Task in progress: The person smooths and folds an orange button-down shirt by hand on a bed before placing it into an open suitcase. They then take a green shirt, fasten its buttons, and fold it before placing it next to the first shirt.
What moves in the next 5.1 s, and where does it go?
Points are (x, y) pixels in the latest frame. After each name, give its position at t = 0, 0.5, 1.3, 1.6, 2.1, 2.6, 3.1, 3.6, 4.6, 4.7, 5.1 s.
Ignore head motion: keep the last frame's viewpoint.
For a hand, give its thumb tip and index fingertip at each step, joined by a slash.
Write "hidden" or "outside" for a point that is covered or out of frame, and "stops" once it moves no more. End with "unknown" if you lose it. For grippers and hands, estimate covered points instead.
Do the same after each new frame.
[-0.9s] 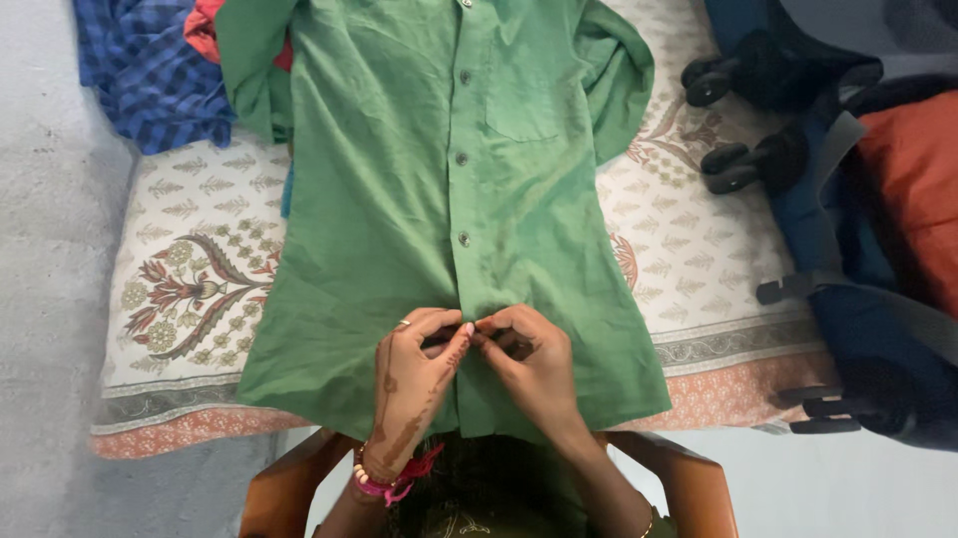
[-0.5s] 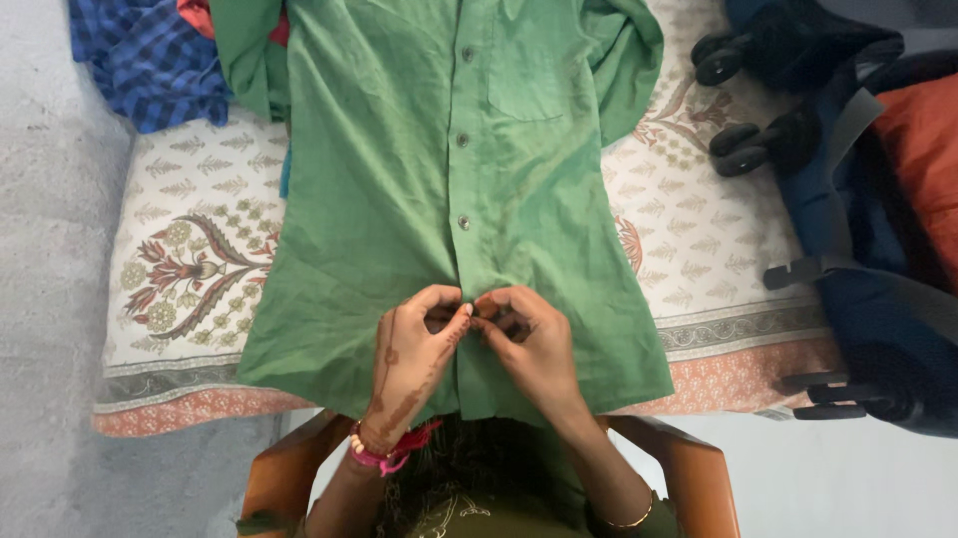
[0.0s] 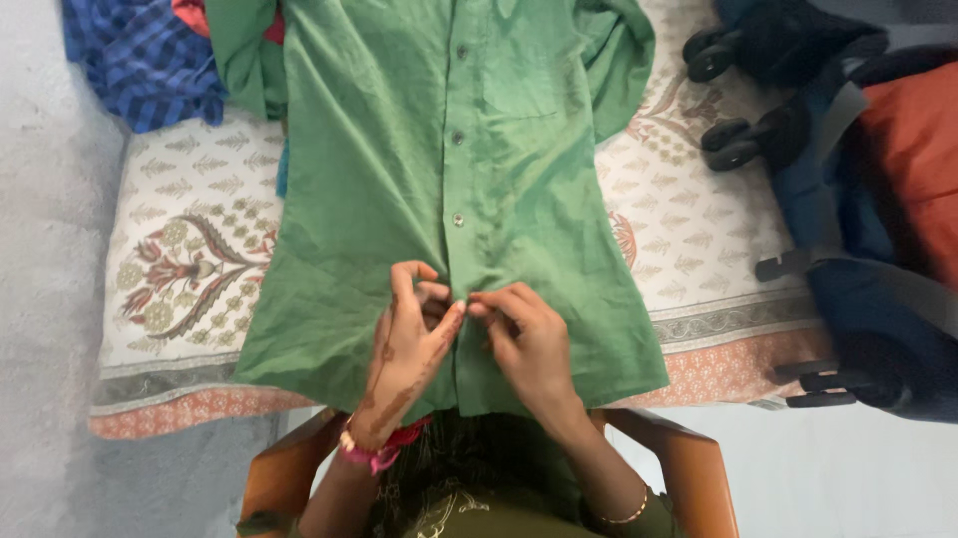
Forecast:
green button-down shirt: (451, 172) (439, 172) (400, 107) (398, 96) (397, 98) (403, 109) (410, 121) (421, 161) outside outside (429, 21)
left hand: (458, 305)/(429, 276) (507, 249)/(499, 219) (405, 152)/(424, 121) (403, 152)/(422, 117) (441, 159)/(448, 116) (500, 188)/(496, 157) (481, 151)/(484, 129) (355, 11)/outside outside outside outside
right hand: (479, 310)/(478, 299) (564, 285)/(569, 263) (540, 198)/(525, 181) (658, 176)/(639, 176) (633, 150)/(663, 119) (621, 138)/(618, 130) (607, 105)/(635, 23) (396, 264)/(385, 231) outside outside (729, 73)/(877, 57)

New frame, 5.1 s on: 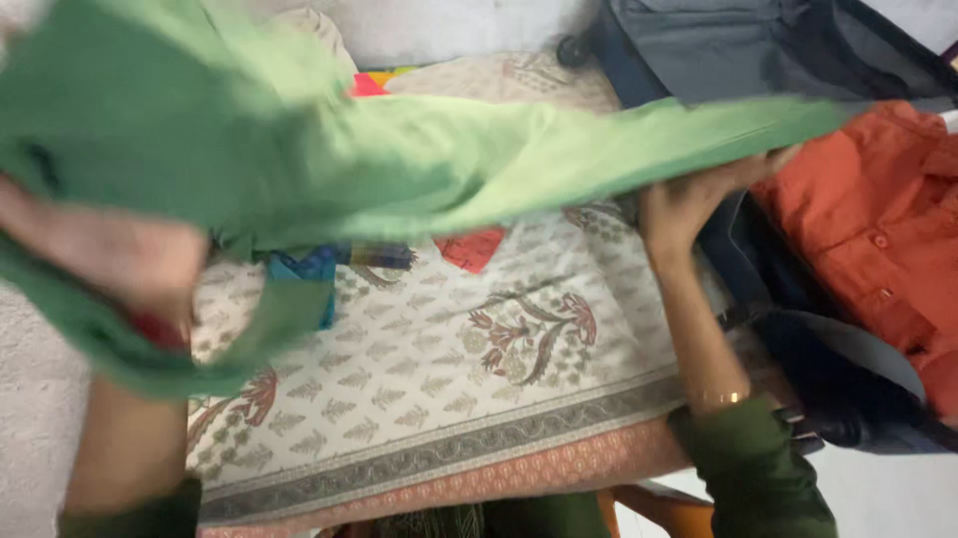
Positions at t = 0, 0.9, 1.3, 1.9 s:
green button-down shirt: (389, 161) (461, 275) (462, 281) (425, 282)
left hand: outside/(65, 56) (214, 446)/(215, 381) (369, 315)/(338, 244) (160, 305)/(165, 288)
right hand: (648, 153)/(757, 129) (657, 368)/(640, 341) (599, 406)/(585, 374) (634, 415)/(618, 405)

